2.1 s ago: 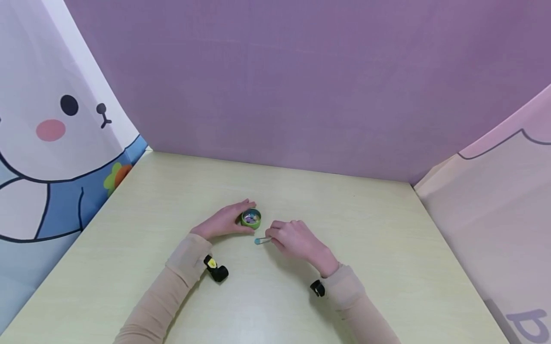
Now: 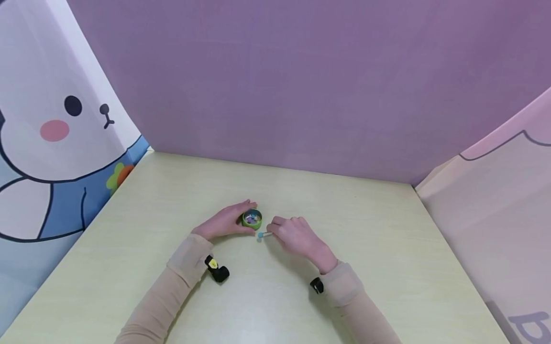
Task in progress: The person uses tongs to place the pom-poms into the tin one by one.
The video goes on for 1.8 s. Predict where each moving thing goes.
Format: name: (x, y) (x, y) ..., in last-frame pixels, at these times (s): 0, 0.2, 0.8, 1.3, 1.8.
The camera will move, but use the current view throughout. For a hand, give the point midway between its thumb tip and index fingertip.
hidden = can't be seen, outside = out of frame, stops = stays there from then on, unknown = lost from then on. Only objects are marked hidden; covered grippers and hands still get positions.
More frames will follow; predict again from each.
metal tongs: (268, 234) (268, 231) (268, 225) (266, 222) (265, 220)
blue pom-pom: (260, 235) (260, 232) (260, 225) (257, 222) (256, 219)
right hand: (269, 233) (270, 230) (269, 224) (267, 220) (266, 219)

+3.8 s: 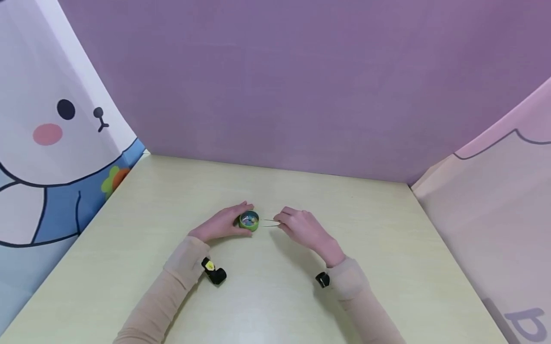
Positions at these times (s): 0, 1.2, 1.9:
metal tongs: (273, 223) (300, 218) (297, 223)
right hand: (275, 223) (305, 220) (302, 229)

